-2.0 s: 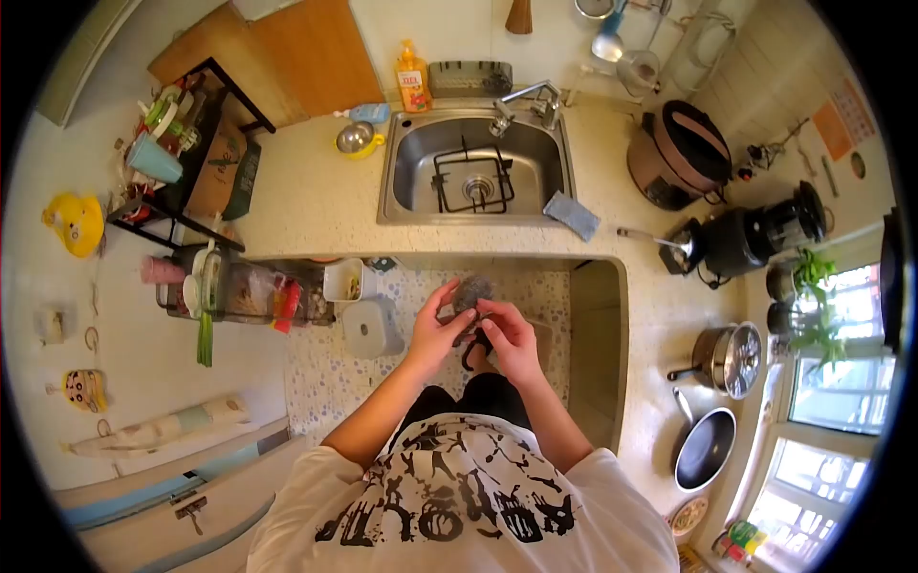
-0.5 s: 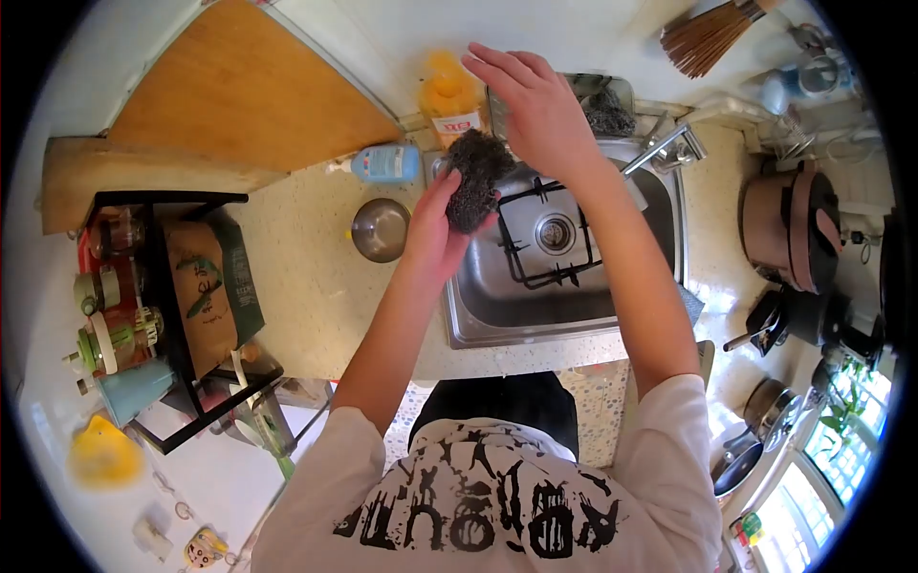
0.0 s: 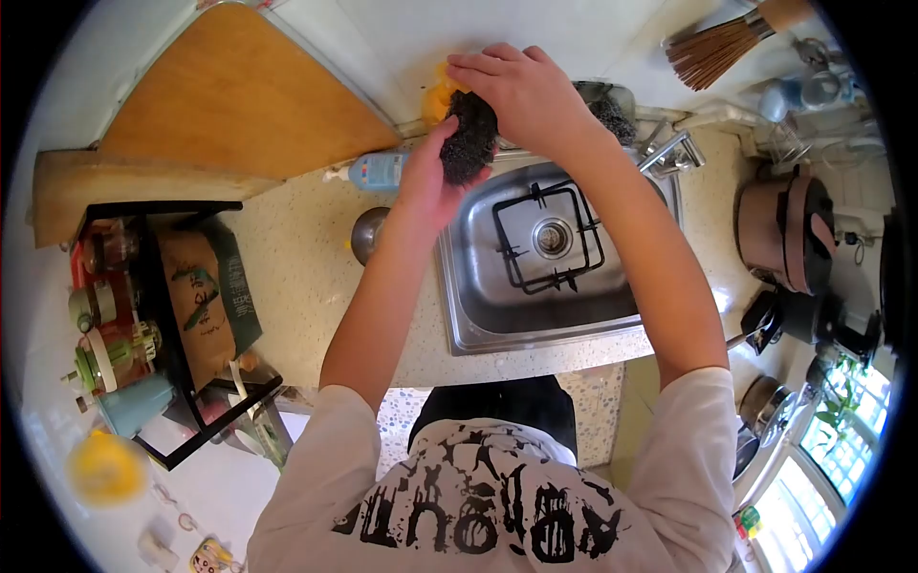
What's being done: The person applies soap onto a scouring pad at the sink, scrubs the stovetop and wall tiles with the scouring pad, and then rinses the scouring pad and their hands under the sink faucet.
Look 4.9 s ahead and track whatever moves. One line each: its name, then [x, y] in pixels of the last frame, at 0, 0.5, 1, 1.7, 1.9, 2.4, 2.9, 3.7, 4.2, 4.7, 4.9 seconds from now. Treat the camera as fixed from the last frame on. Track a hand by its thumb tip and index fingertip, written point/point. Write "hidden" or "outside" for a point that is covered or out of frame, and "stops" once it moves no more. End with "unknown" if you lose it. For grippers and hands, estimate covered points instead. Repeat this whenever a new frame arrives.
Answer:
steel wool scouring pad: [468, 138] [473, 139] [479, 151] [657, 420] [651, 496] [581, 560] [549, 539] [524, 490] [503, 491] [483, 504] [487, 514]
small cream trash bin with plastic liner: [596, 351] [596, 351] [596, 351] [596, 351] [596, 351] [596, 351] [596, 351] [596, 351] [579, 390] [526, 462] [506, 487]
left hand: [450, 120]/[472, 120] [455, 116]/[480, 119] [463, 128]/[483, 128] [655, 420]/[657, 403] [648, 491]/[654, 476] [610, 506]/[614, 495] [596, 410]/[591, 401] [583, 311]/[590, 302] [578, 367]/[587, 361] [536, 441]/[545, 438] [538, 435]/[542, 434]
right hand: [497, 103]/[454, 71] [489, 99]/[460, 73] [508, 111]/[460, 70] [646, 437]/[656, 412] [647, 510]/[655, 488] [575, 566]/[585, 558] [545, 545]/[551, 537] [524, 500]/[522, 487] [501, 500]/[502, 487] [480, 511]/[483, 500] [482, 521]/[486, 511]

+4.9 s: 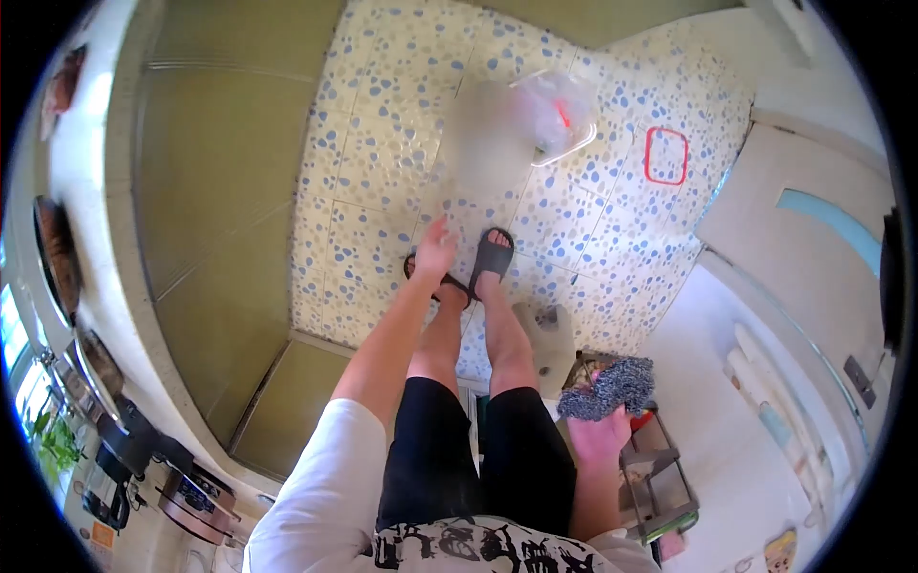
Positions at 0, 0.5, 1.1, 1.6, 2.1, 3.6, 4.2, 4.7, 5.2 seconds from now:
steel wool scouring pad: [608, 390] [653, 496] [803, 295] hidden hidden hidden hidden hidden hidden
left hand: [449, 235]/[442, 216] [377, 362]/[381, 341] [223, 137]/[202, 87] unknown
right hand: [625, 407]/[611, 373] [678, 517]/[673, 465] [833, 338]/[817, 230] unknown

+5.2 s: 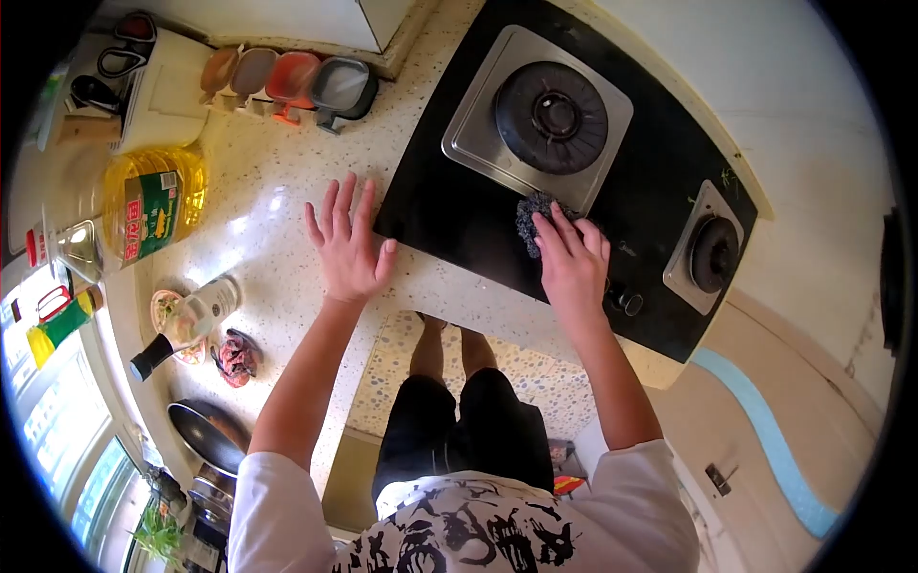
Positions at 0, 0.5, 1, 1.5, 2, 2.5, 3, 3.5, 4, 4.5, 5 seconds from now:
steel wool scouring pad: [538, 222] [554, 227] [630, 126] [635, 97] [602, 55] [490, 3] [479, 26] [443, 69] [482, 5] [670, 108] [685, 161]
right hand: [541, 238]/[533, 212] [555, 251]/[559, 218] [633, 147]/[634, 120] [642, 115]/[638, 91] [606, 66]/[597, 43] [497, 23]/[487, 8] [498, 45]/[485, 29] [462, 85]/[447, 72] [496, 18]/[477, 9] [668, 122]/[666, 100] [682, 173]/[684, 159]

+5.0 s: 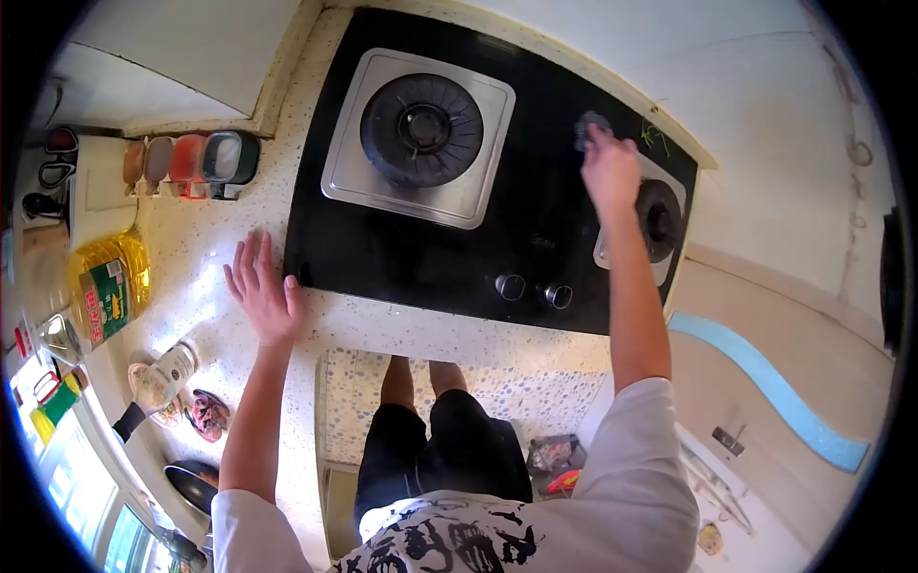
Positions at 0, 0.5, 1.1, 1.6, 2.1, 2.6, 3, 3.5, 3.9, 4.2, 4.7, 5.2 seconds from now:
steel wool scouring pad: [591, 132] [586, 179] [583, 131] [562, 109] [551, 120] [547, 158] [584, 225] [579, 236] [572, 240] [490, 220] [508, 232] [554, 217]
left hand: [289, 272]/[265, 233] [290, 272]/[268, 234] [289, 271]/[266, 233] [290, 271]/[267, 233] [289, 271]/[267, 235] [399, 316]/[378, 269] [424, 310]/[394, 263] [422, 306]/[388, 260] [413, 301]/[377, 261] [402, 295]/[363, 263] stops
right hand: [590, 146]/[589, 130] [590, 199]/[586, 172] [584, 150]/[582, 133] [565, 127]/[563, 113] [554, 137]/[550, 115] [552, 176]/[548, 154] [588, 243]/[585, 220] [581, 253]/[578, 231] [572, 253]/[564, 234] [498, 234]/[487, 218] [519, 248]/[508, 231] [561, 230]/[555, 211]

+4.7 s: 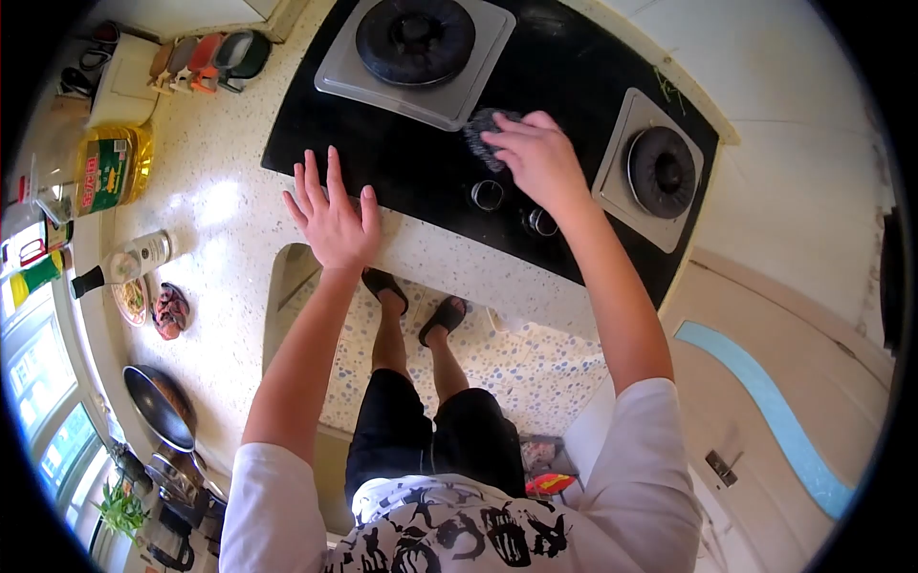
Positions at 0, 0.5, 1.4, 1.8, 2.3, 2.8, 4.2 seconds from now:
steel wool scouring pad: [489, 136] [545, 134] [491, 59] [380, 166] [370, 173] [514, 246] [589, 243]
right hand: [501, 157]/[489, 134] [553, 151]/[546, 127] [491, 76]/[486, 57] [387, 185]/[374, 165] [368, 203]/[363, 178] [518, 267]/[516, 247] [582, 262]/[593, 241]

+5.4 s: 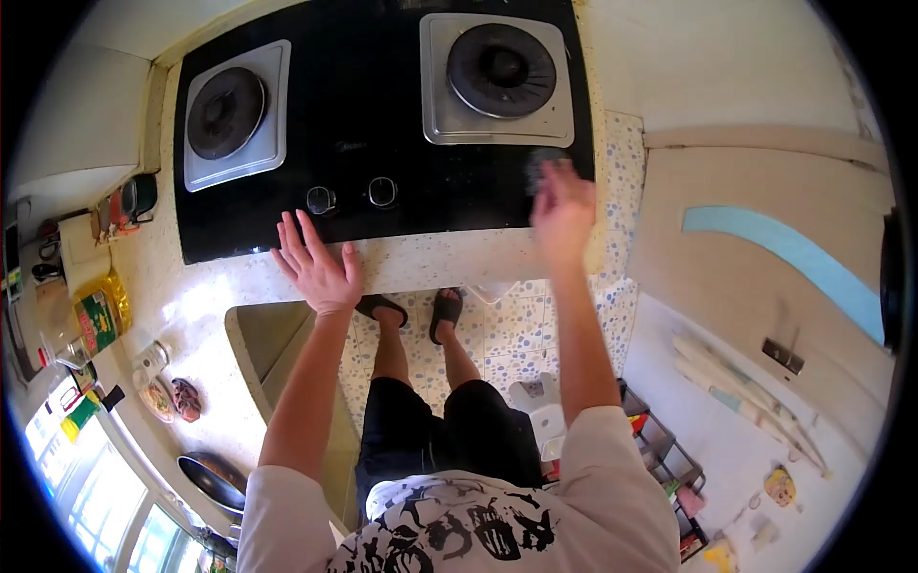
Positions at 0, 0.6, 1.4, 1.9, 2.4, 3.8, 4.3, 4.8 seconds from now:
steel wool scouring pad: [546, 169] [527, 159] [574, 140] [571, 112] [479, 163] [423, 126] [540, 139] [418, 154]
right hand: [545, 187]/[547, 164] [533, 175]/[532, 149] [578, 154]/[580, 134] [578, 124]/[573, 104] [492, 191]/[476, 164] [433, 146]/[420, 121] [546, 154]/[542, 134] [433, 172]/[416, 149]

